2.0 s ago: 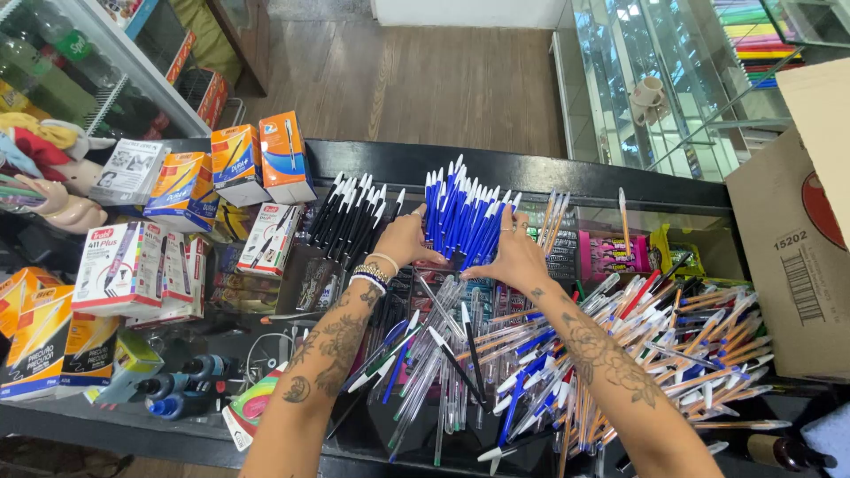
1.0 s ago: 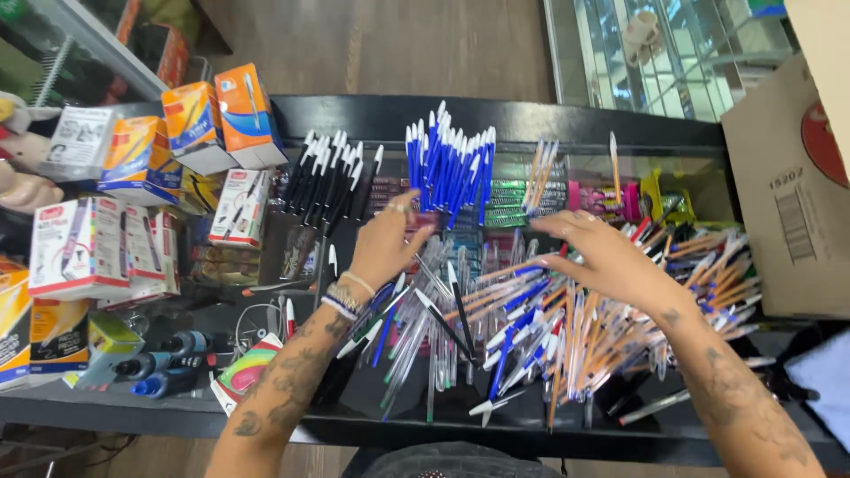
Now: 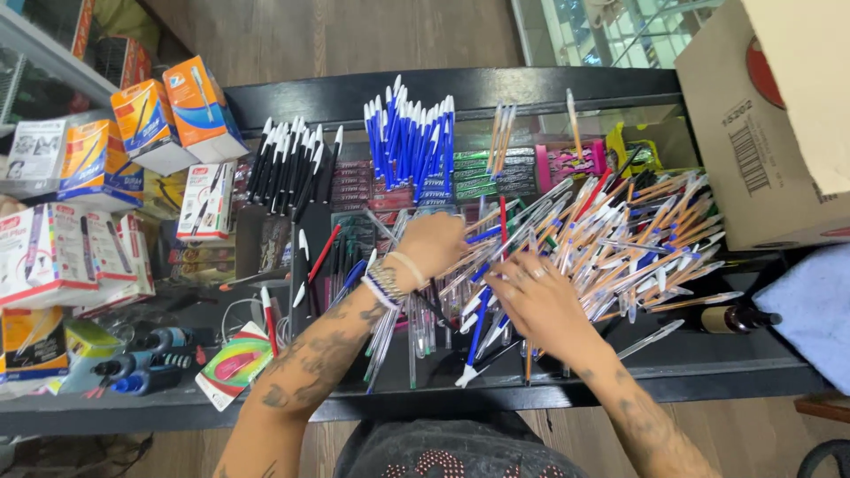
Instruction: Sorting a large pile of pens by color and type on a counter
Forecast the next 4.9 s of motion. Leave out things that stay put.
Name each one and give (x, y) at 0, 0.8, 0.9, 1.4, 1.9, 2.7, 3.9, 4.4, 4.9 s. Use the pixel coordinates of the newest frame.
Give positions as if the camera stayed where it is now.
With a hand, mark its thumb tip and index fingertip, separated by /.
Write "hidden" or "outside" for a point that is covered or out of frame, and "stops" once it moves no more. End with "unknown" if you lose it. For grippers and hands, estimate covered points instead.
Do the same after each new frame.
handful of blue pens with white caps: hidden (459, 322) (449, 321) (409, 311) (444, 336) (359, 302) (433, 324) (438, 370) (442, 370)
left hand: (467, 244)/(452, 242) (462, 333)/(475, 340) (455, 333)/(461, 347) (439, 339)/(425, 342) (453, 352)/(466, 332) (368, 321)/(345, 309) (441, 339)/(451, 342) (462, 404)/(435, 411) (461, 398)/(458, 393)
right hand: (499, 293)/(491, 282) (449, 381)/(442, 373) (453, 381)/(441, 375) (474, 343)/(466, 345) (459, 343)/(462, 343) (499, 308)/(495, 297) (481, 315)/(479, 304) (464, 365)/(468, 345) (507, 297)/(507, 289)

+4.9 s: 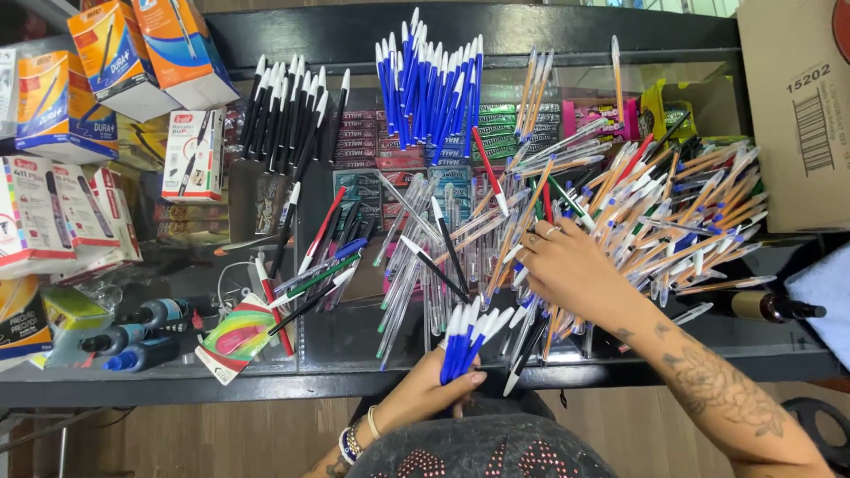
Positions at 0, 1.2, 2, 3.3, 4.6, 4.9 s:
handful of blue pens with white caps: (462, 348) (469, 299) (467, 312) (474, 323) (448, 299) (459, 282)
left hand: (483, 378)/(478, 371) (488, 310)/(494, 323) (482, 330)/(498, 330) (489, 340)/(492, 362) (474, 297)/(473, 313) (498, 297)/(494, 288)
right hand: (532, 271)/(532, 263) (509, 391)/(480, 368) (599, 253)/(581, 245) (551, 277)/(537, 260) (538, 351)/(518, 334) (511, 358)/(486, 342)

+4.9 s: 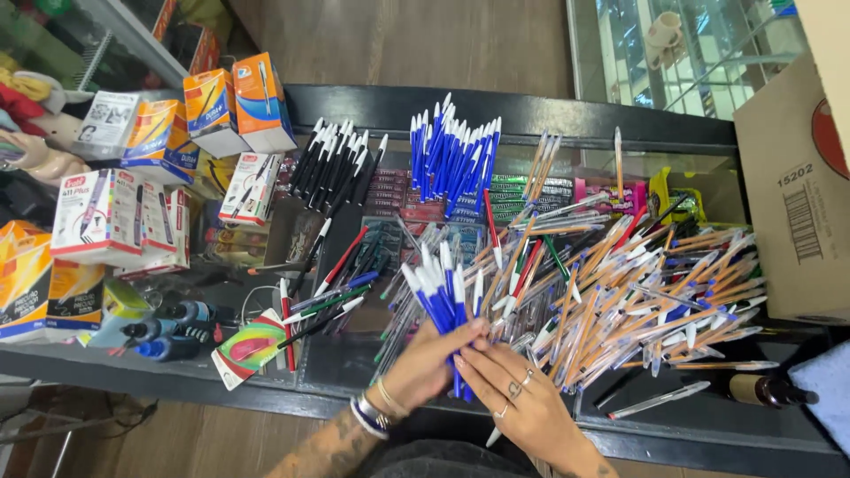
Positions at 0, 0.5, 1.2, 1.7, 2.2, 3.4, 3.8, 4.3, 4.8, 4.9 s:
handful of blue pens with white caps: (445, 308) (438, 127) (440, 136) (445, 138) hidden hidden hidden hidden hidden hidden
handful of black pens with white caps: hidden hidden hidden hidden (444, 285) (315, 244) (305, 247) (300, 276) (305, 157) (303, 152)
left hand: (480, 329)/(478, 322) (446, 152)/(451, 102) (476, 170)/(451, 119) (483, 177)/(446, 119) (472, 299)/(432, 312) (325, 262)/(297, 250) (301, 264)/(301, 261) (296, 300)/(295, 303) (326, 165)/(300, 157) (331, 171)/(304, 153)
right hand: (481, 383)/(460, 364) (531, 411)/(531, 381) (612, 434)/(612, 405) (603, 438)/(604, 410) (617, 408)/(621, 394) (628, 391)/(641, 379) (630, 393)/(643, 383) (623, 397)/(638, 385) (614, 402)/(629, 385) (614, 402)/(628, 386)

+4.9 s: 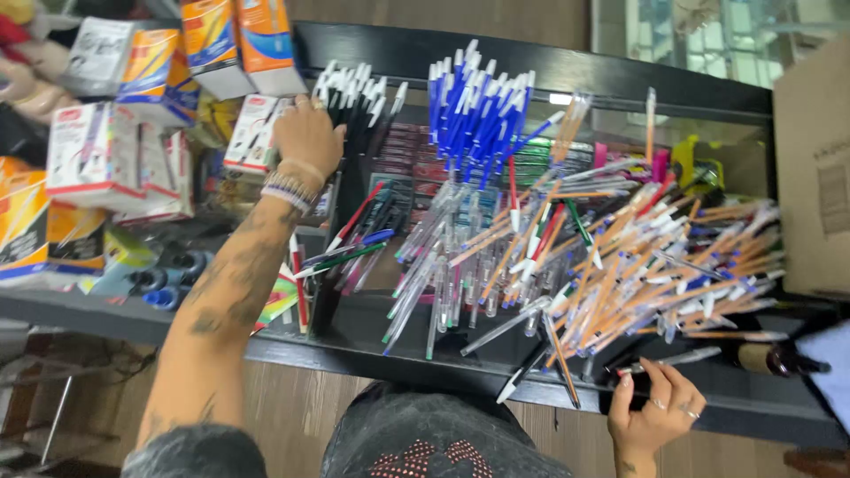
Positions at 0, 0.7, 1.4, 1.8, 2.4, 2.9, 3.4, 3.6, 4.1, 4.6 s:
red pen with white cap: (513, 193) (509, 203) (467, 269) (476, 268) (464, 278) stops
black pen: hidden (627, 357) (627, 357) (636, 358) (563, 374) (323, 113) hidden hidden hidden hidden
left hand: (348, 129)/(320, 107) (509, 204)/(519, 200) (462, 284)/(478, 278) (481, 306)/(496, 289) (555, 384)/(557, 396) (341, 138)/(326, 143) (459, 140)/(434, 141) (542, 164)/(566, 147) (584, 151)/(592, 130) (686, 184)/(668, 178)
right hand: (632, 376)/(645, 361) (630, 377)/(643, 364) (644, 383)/(646, 368) (652, 378)/(635, 361) (554, 417)/(540, 398) (564, 405)/(571, 382) (632, 394)/(643, 389) (652, 386)/(662, 388) (650, 392)/(649, 385) (654, 396)/(650, 386)

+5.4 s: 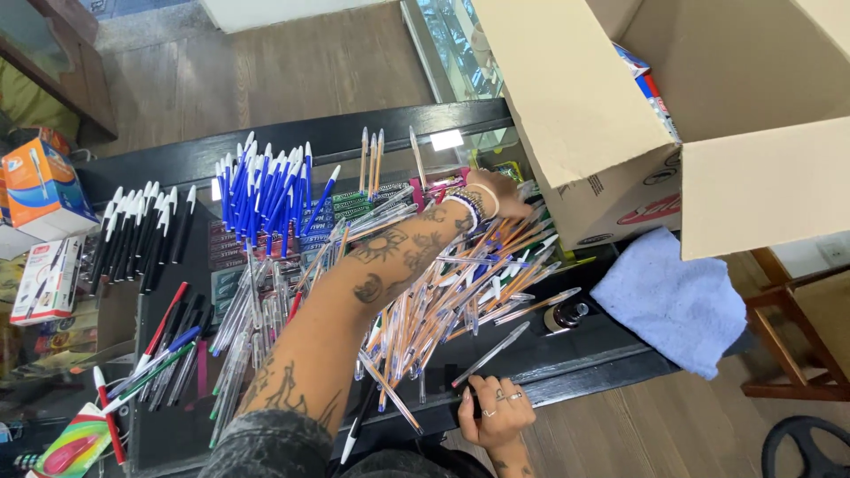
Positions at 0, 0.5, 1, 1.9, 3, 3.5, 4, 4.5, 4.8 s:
handful of orange pens with clear caps: (521, 206) (515, 191) (495, 177) (309, 278) (120, 330) (119, 333) (292, 171) (352, 142) (349, 139)
few orange pens with clear caps: hidden hidden hidden hidden hidden (367, 240) (395, 215) (418, 136) (407, 139)
left hand: (530, 211)/(501, 218) (522, 196)/(499, 206) (499, 185)/(490, 187) (370, 290)/(384, 296) (265, 347)/(280, 349) (231, 351)/(249, 359) (333, 174)/(340, 193) (372, 153)/(365, 165) (390, 165)/(365, 169)
right hand: (469, 391)/(470, 381) (469, 392)/(471, 379) (470, 393)/(471, 380) (364, 291)/(365, 258) (329, 303)/(318, 301) (370, 247)/(363, 243) (396, 233)/(420, 235) (418, 150)/(434, 147) (404, 143)/(428, 142)

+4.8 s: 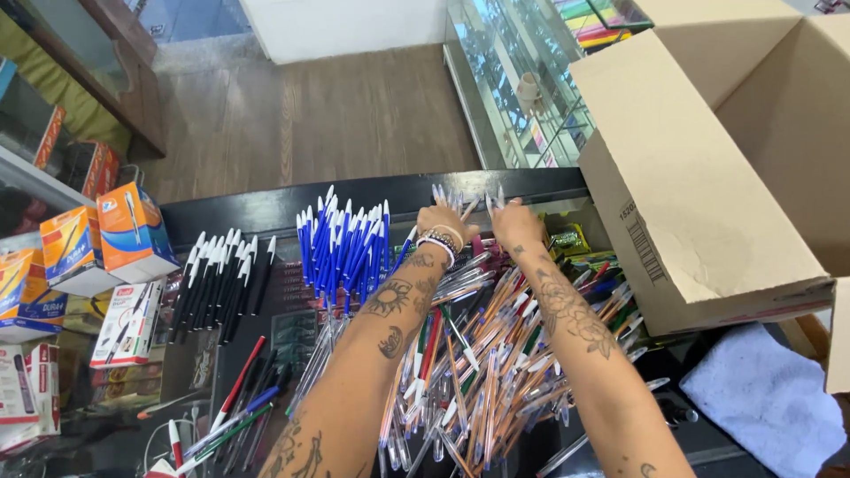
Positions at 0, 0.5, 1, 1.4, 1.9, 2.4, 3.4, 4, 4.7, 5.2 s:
orange pen with clear cap: hidden hidden hidden hidden hidden hidden (405, 310) (387, 316) (485, 207) (539, 207)
left hand: (478, 228)/(449, 228) (455, 208)/(450, 224) (459, 205)/(445, 220) (476, 267)/(445, 262) (451, 292)/(453, 284) (453, 240)/(448, 244) (393, 310)/(393, 304) (386, 351)/(380, 352) (421, 349)/(427, 344) (327, 418)/(348, 411)
right hand: (497, 209)/(517, 208) (496, 211)/(518, 199) (502, 212)/(528, 199) (506, 234)/(520, 228) (504, 241)/(507, 235) (481, 229)/(479, 213) (447, 320)/(439, 312) (462, 257)/(466, 254) (477, 217)/(475, 228) (490, 218)/(504, 213)

